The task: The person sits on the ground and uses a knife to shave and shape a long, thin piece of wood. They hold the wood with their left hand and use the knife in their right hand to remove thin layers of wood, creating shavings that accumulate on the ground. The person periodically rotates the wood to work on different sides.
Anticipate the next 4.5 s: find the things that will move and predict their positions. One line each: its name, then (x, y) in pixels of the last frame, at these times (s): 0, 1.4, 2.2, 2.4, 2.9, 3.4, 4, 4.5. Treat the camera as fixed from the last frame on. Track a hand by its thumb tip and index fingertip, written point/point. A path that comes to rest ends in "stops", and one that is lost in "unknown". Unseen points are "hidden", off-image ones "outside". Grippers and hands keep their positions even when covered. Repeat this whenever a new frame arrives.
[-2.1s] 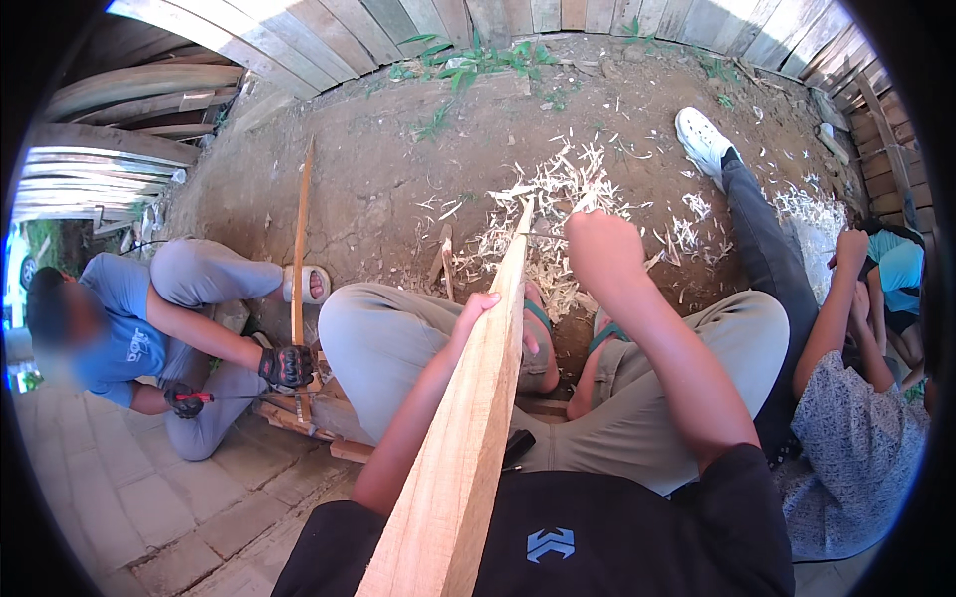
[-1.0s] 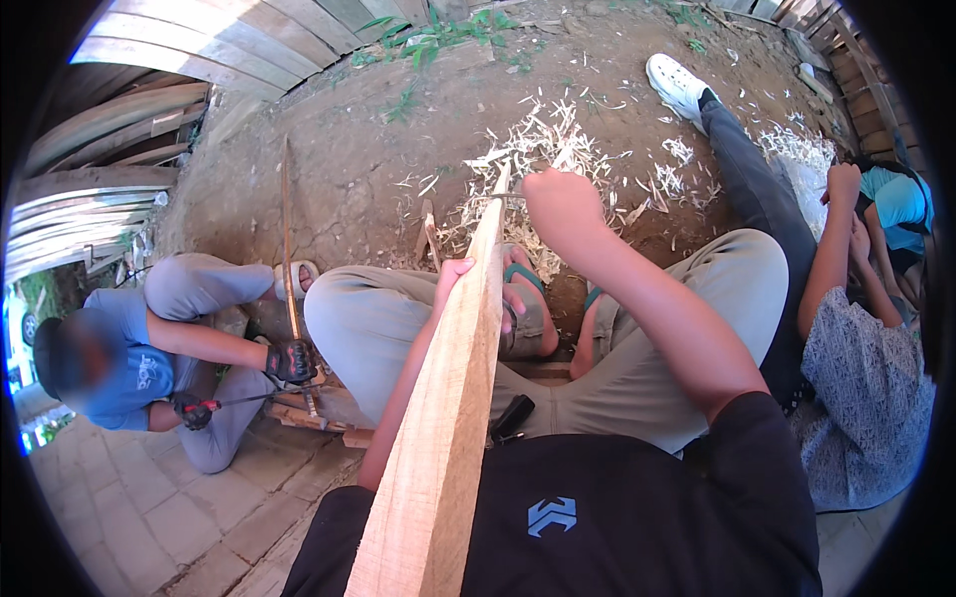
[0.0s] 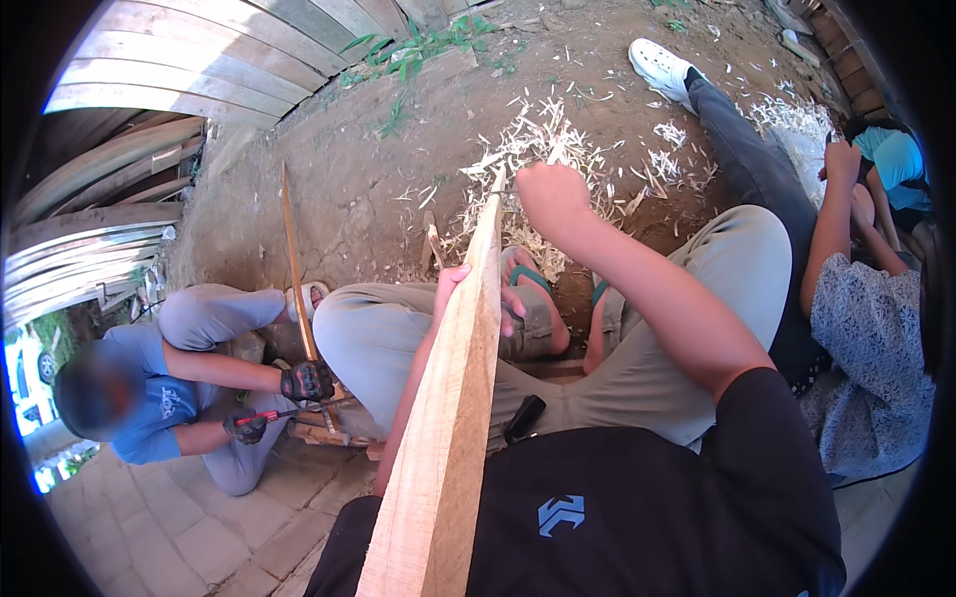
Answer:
small carving knife: (511, 191) (529, 245) (523, 237) (535, 231) (642, 200) (573, 233) (547, 246) (537, 268)
left hand: (458, 261)/(504, 287) (453, 256)/(496, 283) (457, 250)/(513, 273) (455, 250)/(516, 277) (424, 276)/(474, 283) (458, 287)/(415, 266) (514, 300)/(462, 275) (496, 294)/(451, 288)
right hand: (540, 197)/(535, 194) (564, 277)/(568, 274) (546, 293)/(555, 283) (549, 282)/(559, 278) (640, 233)/(646, 231) (578, 238)/(581, 231) (584, 281)/(578, 259) (557, 296)/(575, 301)

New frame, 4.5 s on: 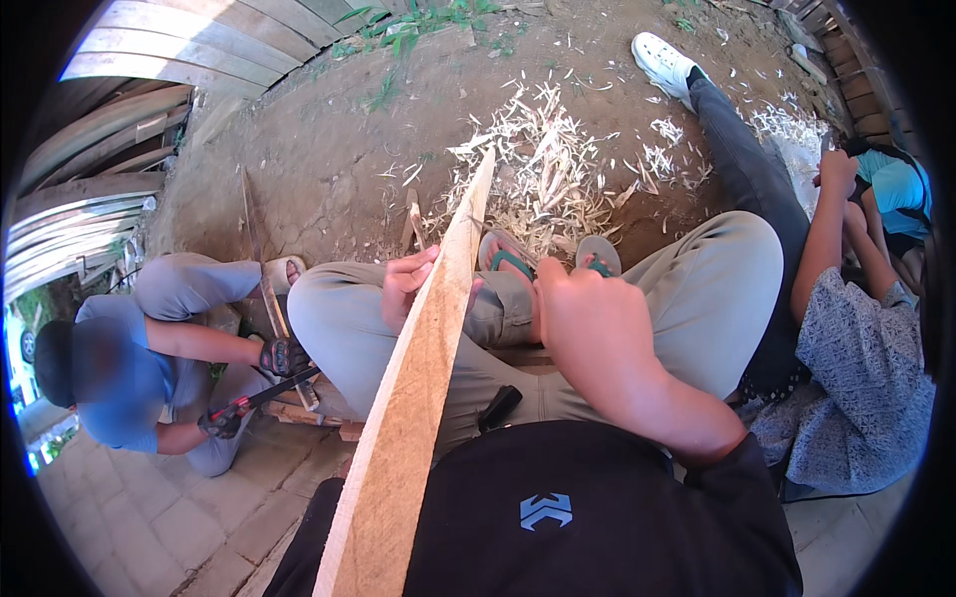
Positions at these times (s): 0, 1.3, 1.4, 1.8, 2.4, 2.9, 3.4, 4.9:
long pale wooden stick: (420, 370) (422, 365) (425, 366) (417, 363) (407, 367) (414, 364) (393, 373) (416, 364)
small carving knife: (523, 257) (548, 181) (543, 187) (504, 227) (502, 217) (504, 219) (499, 216) (503, 208)
left hand: (478, 280)/(431, 272) (477, 278)/(426, 251) (477, 275)/(426, 240) (469, 270)/(439, 242) (471, 275)/(436, 244) (473, 275)/(434, 239) stops
right hand: (542, 288)/(561, 293) (571, 198)/(584, 191) (567, 197)/(582, 187) (551, 279)/(552, 274) (543, 266)/(538, 254) (540, 274)/(542, 261) (536, 253)/(537, 243) (540, 261)/(540, 256)

